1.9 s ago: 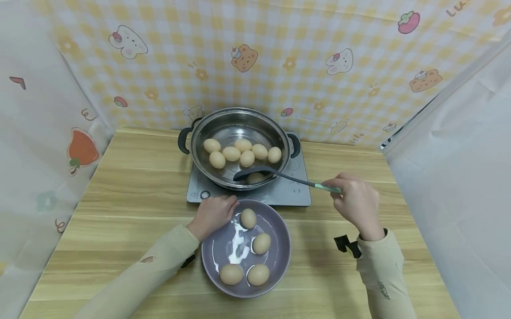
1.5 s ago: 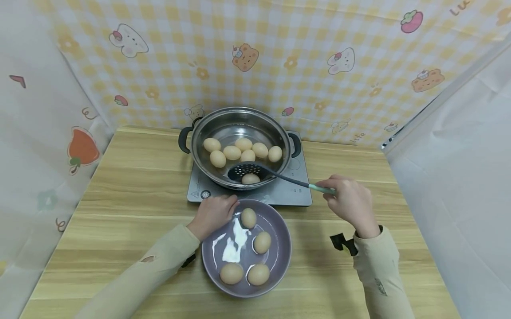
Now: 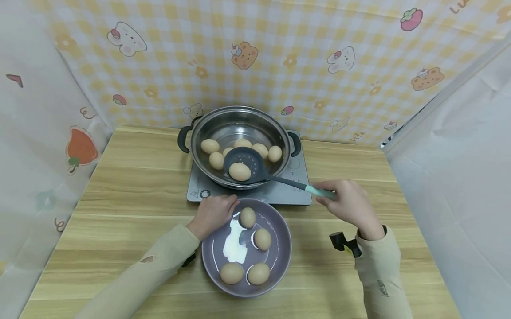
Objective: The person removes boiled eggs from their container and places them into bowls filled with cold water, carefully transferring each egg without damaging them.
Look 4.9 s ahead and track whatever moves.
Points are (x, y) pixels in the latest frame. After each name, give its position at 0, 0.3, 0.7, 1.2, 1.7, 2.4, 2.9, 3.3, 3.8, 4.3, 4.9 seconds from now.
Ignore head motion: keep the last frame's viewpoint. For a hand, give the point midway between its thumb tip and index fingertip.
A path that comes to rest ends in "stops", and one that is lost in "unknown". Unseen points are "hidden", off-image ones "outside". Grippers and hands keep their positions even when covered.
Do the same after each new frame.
gray slotted spoon with mint handle: (277, 179) (285, 181) (295, 192) (305, 214) (303, 229) (297, 239) (296, 239) (298, 235) (300, 195) (280, 171) (269, 173)
light brown egg: (240, 172) (246, 172) (255, 183) (261, 212) (261, 232) (259, 249) (259, 247) (257, 239) stops
right hand: (313, 194) (324, 198) (340, 211) (354, 236) (354, 250) (345, 254) (341, 253) (344, 249) (345, 223) (319, 200) (303, 196)

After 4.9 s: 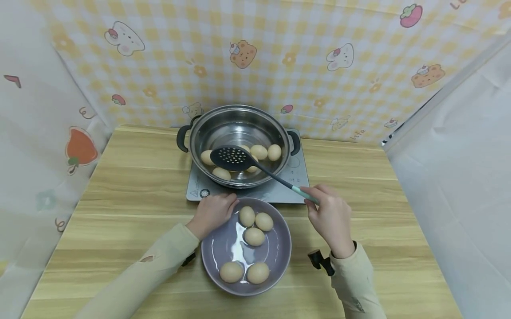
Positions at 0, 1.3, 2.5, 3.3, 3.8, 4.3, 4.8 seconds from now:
gray slotted spoon with mint handle: (267, 172) (263, 181) (291, 187) (311, 230) (311, 235) (310, 234) (314, 231)
light brown egg: (221, 174) (225, 172) (249, 172) (263, 229) (266, 242) (270, 254) (270, 255)
right hand: (302, 195) (298, 202) (332, 210) (358, 249) (357, 252) (360, 251) (362, 249)

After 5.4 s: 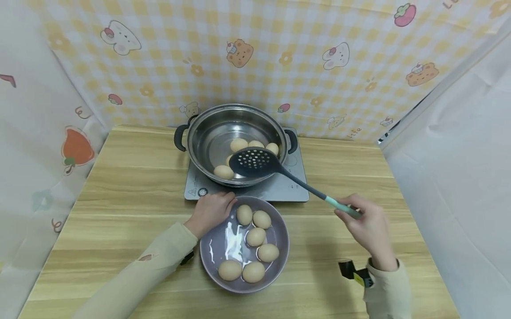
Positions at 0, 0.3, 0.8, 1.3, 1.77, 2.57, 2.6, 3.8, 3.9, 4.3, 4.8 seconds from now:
gray slotted spoon with mint handle: (292, 178) (275, 171) (264, 172) (262, 175) (261, 176) (258, 178) (257, 178) (291, 184) (293, 186) (300, 201) (299, 217)
light brown egg: (224, 172) (224, 172) (224, 172) (225, 173) (225, 172) (221, 169) (220, 169) (249, 163) (251, 166) (255, 180) (252, 205)
right hand: (334, 209) (313, 197) (301, 193) (299, 195) (298, 197) (292, 199) (292, 198) (327, 211) (330, 215) (340, 229) (345, 245)

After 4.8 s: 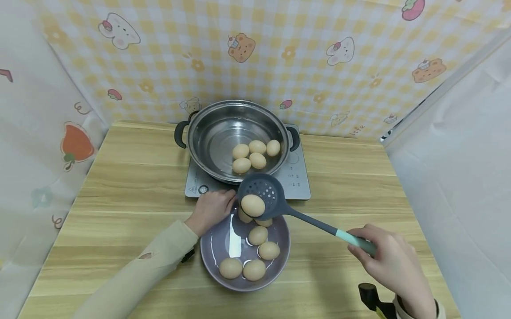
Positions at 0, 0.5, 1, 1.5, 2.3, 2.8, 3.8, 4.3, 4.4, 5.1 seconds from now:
gray slotted spoon with mint handle: (300, 216) (296, 229) (291, 234) (290, 234) (295, 211) (292, 165) (276, 172) (271, 174) (270, 174) (264, 176)
light brown egg: (253, 206) (248, 229) (245, 242) (248, 250) (233, 234) stops
light brown egg: (241, 166) (241, 166) (241, 166) (241, 166) (241, 166) (241, 166) (242, 174) (234, 175) (232, 174) (228, 170)
right hand: (348, 245) (342, 253) (336, 255) (335, 253) (342, 234) (331, 189) (316, 187) (307, 191) (306, 191) (300, 193)

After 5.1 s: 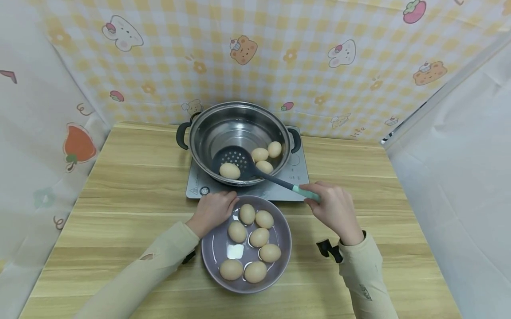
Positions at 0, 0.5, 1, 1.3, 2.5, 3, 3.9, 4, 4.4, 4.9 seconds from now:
gray slotted spoon with mint handle: (266, 177) (266, 177) (274, 179) (287, 189) (297, 228) (292, 232) (293, 216) (294, 202) (291, 166) (280, 165)
light brown egg: (230, 171) (229, 168) (235, 167) (245, 178) (255, 236) (253, 245) (244, 244) stops
right hand: (302, 195) (300, 194) (313, 199) (330, 212) (343, 243) (337, 244) (339, 230) (342, 222) (331, 192) (320, 185)

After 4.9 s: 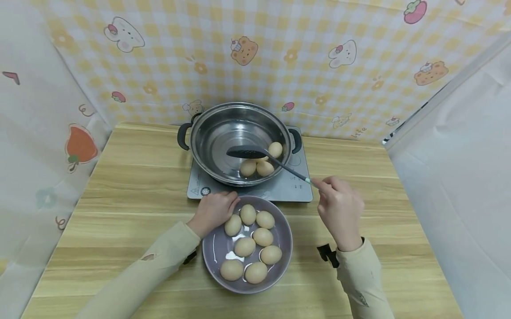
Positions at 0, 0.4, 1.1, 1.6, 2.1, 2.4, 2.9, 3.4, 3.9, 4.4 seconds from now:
gray slotted spoon with mint handle: (281, 165) (277, 171) (273, 177) (266, 179) (266, 179) (267, 179) (281, 182) (300, 202) (300, 224) (297, 236)
light brown egg: (248, 167) (248, 174) (237, 176) (229, 170) (227, 169) (231, 166) (240, 167) (254, 193) (253, 228) (254, 247)
right hand: (321, 185) (317, 187) (313, 195) (304, 199) (302, 200) (302, 200) (318, 204) (345, 226) (348, 243) (342, 250)

